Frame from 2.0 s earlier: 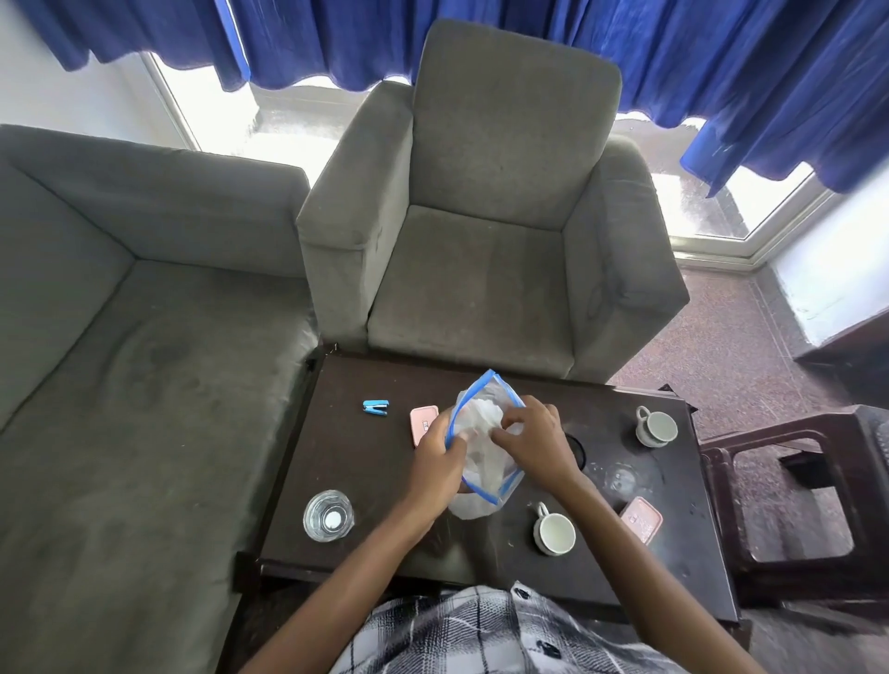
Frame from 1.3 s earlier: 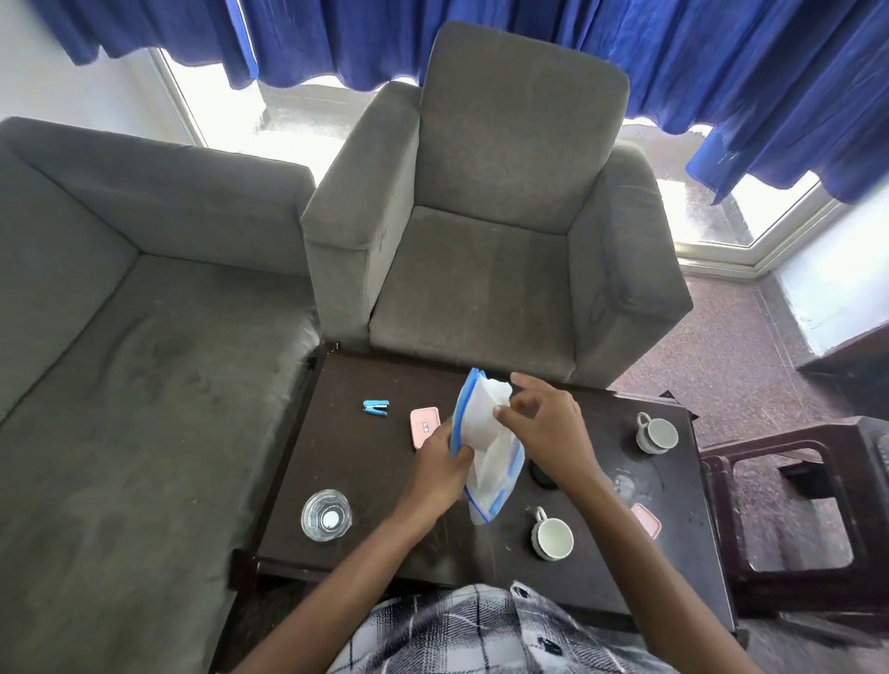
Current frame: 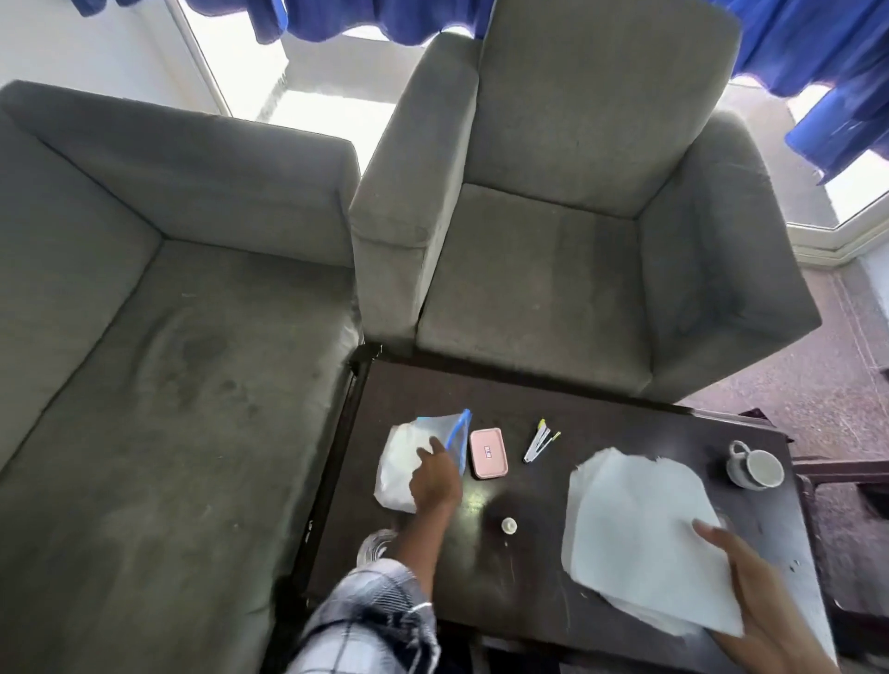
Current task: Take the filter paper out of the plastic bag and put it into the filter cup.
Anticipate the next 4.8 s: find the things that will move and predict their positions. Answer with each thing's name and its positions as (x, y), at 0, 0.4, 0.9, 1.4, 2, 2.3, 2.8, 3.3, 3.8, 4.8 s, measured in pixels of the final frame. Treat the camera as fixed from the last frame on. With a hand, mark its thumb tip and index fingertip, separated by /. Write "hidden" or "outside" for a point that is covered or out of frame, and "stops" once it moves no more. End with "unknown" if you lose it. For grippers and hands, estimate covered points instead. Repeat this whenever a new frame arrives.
stack of white filter paper: (646, 539) (638, 559) (682, 566) (713, 606) (736, 612) (751, 628) (727, 607) (730, 530) (665, 506) (668, 504)
left hand: (445, 460)/(430, 437) (516, 474)/(524, 479) (646, 538)/(647, 523) (672, 586)/(682, 560) (674, 567)/(702, 561) (679, 526)/(720, 591) (704, 600)/(711, 582) (648, 524)/(671, 516) (637, 557)/(657, 552) (565, 530)/(586, 529)
right hand: (682, 519)/(657, 502) (660, 565)/(635, 526) (728, 598)/(712, 525) (798, 612)/(819, 566) (802, 623)/(811, 603) (822, 606)/(842, 634) (767, 617)/(758, 591) (773, 557)/(763, 539) (704, 505)/(699, 503) (691, 502)/(705, 514)

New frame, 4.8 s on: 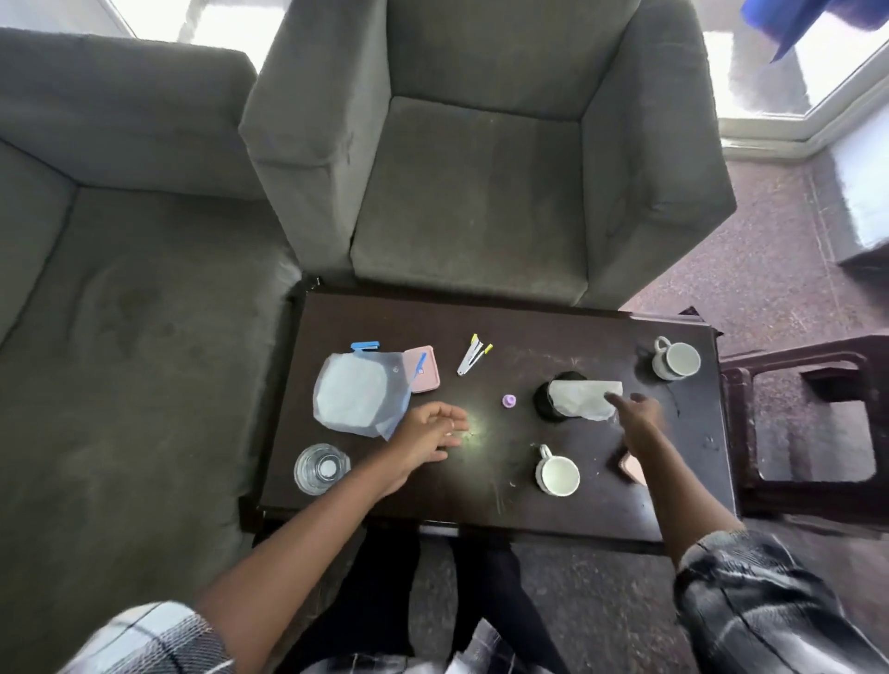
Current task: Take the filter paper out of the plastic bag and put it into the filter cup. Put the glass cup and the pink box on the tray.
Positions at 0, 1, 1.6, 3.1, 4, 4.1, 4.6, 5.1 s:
stack of white filter paper: (583, 399) (579, 393) (579, 393) (579, 393) (559, 366) (548, 353) (524, 334) (524, 336)
clear drinking glass: (322, 468) (322, 468) (327, 465) (513, 341) (472, 332) stops
black filter cup: (554, 397) (554, 397) (554, 397) (554, 397) (535, 373) (525, 361) (506, 344) (507, 347)
left hand: (450, 420)/(468, 417) (398, 441)/(407, 431) (337, 489)/(337, 444) (509, 360)/(522, 327) (470, 352)/(481, 314) (473, 353)/(484, 310) (474, 353)/(457, 309) (477, 357)/(463, 311)
right hand: (602, 394)/(619, 404) (503, 446)/(494, 449) (434, 512)/(419, 513) (630, 418)/(622, 408) (554, 391)/(557, 386) (545, 377)/(547, 368) (522, 359)/(522, 356) (522, 362)/(524, 358)

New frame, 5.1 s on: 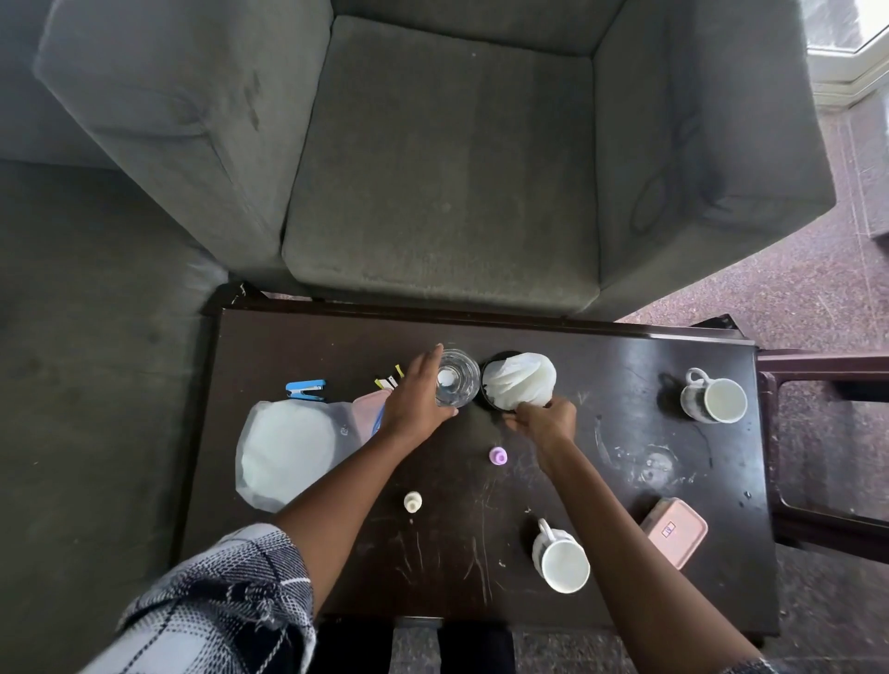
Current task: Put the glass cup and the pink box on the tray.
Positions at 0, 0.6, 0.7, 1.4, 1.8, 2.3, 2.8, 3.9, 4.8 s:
pink lidded box: (371, 413) (371, 413) (371, 413) (431, 472) (498, 517) (619, 520) (667, 578) outside outside
pink lidded box: (674, 532) (674, 532) (674, 532) (674, 532) (674, 532) (666, 529) (740, 571) outside outside
left hand: (455, 409)/(436, 343) (341, 404)/(353, 383) (324, 411)/(336, 392) (367, 481)/(369, 456) (505, 518)/(495, 487) (629, 517)/(604, 480) (687, 582)/(649, 524) outside outside
right hand: (516, 414)/(518, 405) (439, 441)/(434, 436) (411, 439)/(409, 428) (452, 504)/(450, 505) (545, 562)/(538, 562) (671, 557)/(669, 545) (757, 616)/(758, 620) outside outside

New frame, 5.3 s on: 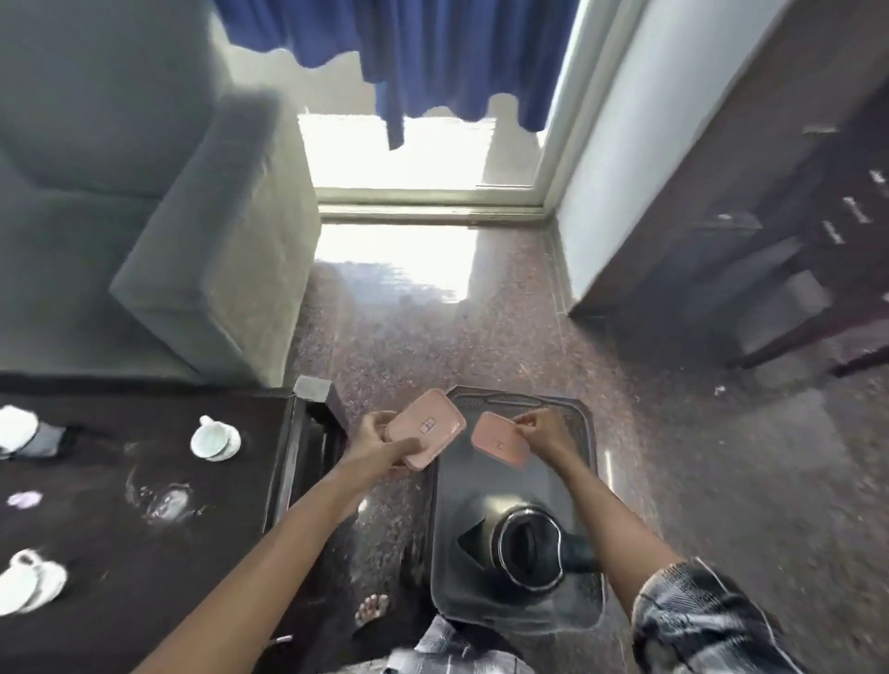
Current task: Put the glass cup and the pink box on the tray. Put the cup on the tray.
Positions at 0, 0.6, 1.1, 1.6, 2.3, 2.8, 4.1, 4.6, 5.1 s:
pink lidded box: (425, 428) (433, 448) (434, 447) (461, 447) (476, 457) (467, 461) stops
pink lidded box: (500, 438) (475, 437) (475, 422) stops
left hand: (427, 441)/(401, 413) (427, 454)/(411, 441) (428, 455)/(414, 440) (453, 450)/(433, 431) (429, 485)/(430, 476) (421, 499)/(423, 490) outside outside outside
right hand: (518, 432)/(509, 432) (496, 431)/(494, 439) (491, 426)/(491, 432) (483, 451)/(481, 448) (500, 473)/(497, 466) (490, 473)/(492, 457) (176, 652)/(153, 671) outside outside/(3, 602)

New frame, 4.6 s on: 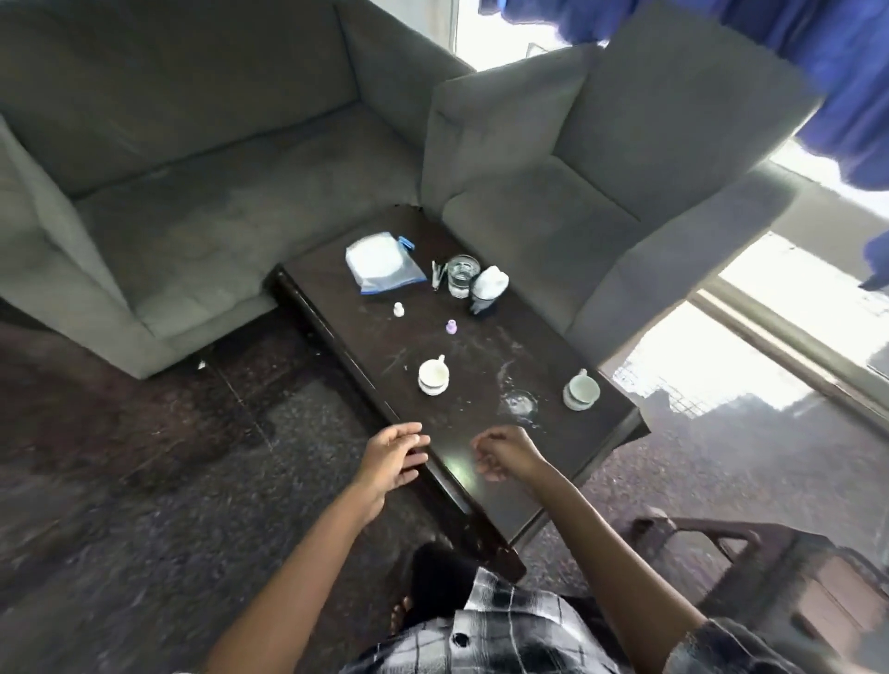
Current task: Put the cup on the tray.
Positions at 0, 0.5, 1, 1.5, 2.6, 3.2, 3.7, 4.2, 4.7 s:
white mug: (433, 375) (433, 375) (435, 371) (466, 321) (523, 330) (492, 371) (540, 494) outside outside
white mug: (581, 392) (581, 392) (581, 392) (581, 392) (572, 393) (563, 428) (609, 595) outside outside
left hand: (415, 435)/(426, 427) (391, 335)/(402, 330) (392, 332)/(402, 327) (466, 339)/(478, 301) (516, 348)/(538, 318) (478, 398)/(519, 357) (520, 528)/(581, 482) outside outside
right hand: (482, 450)/(474, 449) (444, 374)/(442, 378) (442, 380)/(441, 381) (478, 333)/(480, 332) (569, 390)/(574, 379) (542, 412)/(603, 399) (576, 568)/(654, 587) outside outside

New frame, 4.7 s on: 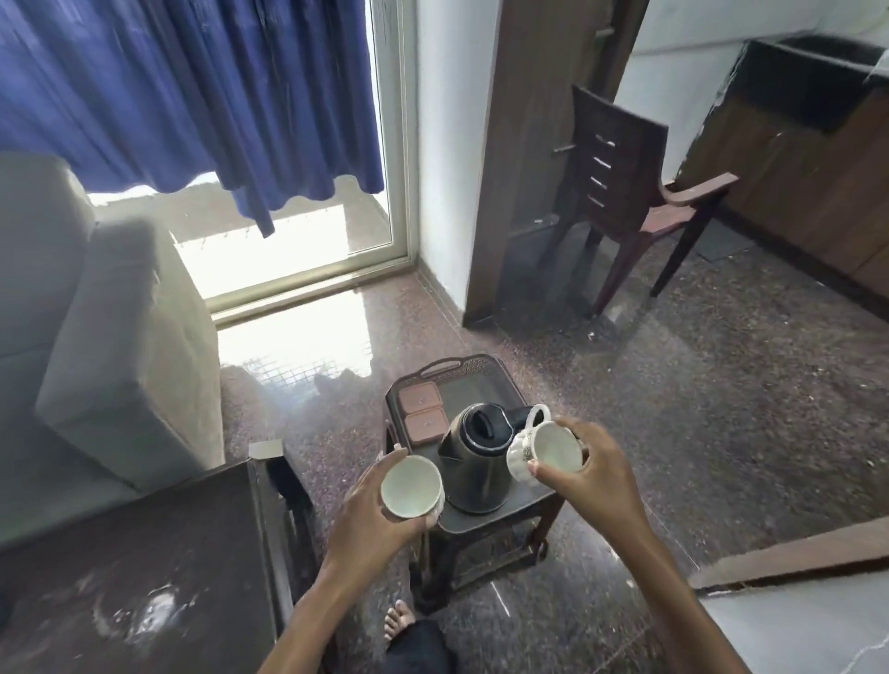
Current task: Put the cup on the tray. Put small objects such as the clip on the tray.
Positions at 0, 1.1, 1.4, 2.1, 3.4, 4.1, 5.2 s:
white mug: (411, 488) (424, 331) (432, 324) (450, 336) (456, 374) (433, 368) hidden
white mug: (546, 450) (479, 378) (477, 383) (483, 377) (483, 377) (483, 377) hidden
left hand: (442, 517)/(411, 449) (439, 376)/(412, 334) (444, 372)/(418, 328) (458, 368)/(441, 329) (429, 377)/(435, 363) (334, 451)/(337, 431) outside
right hand: (530, 466)/(551, 418) (469, 373)/(481, 362) (468, 383)/(480, 365) (457, 356)/(456, 354) (468, 376)/(466, 380) (349, 435)/(343, 439) outside

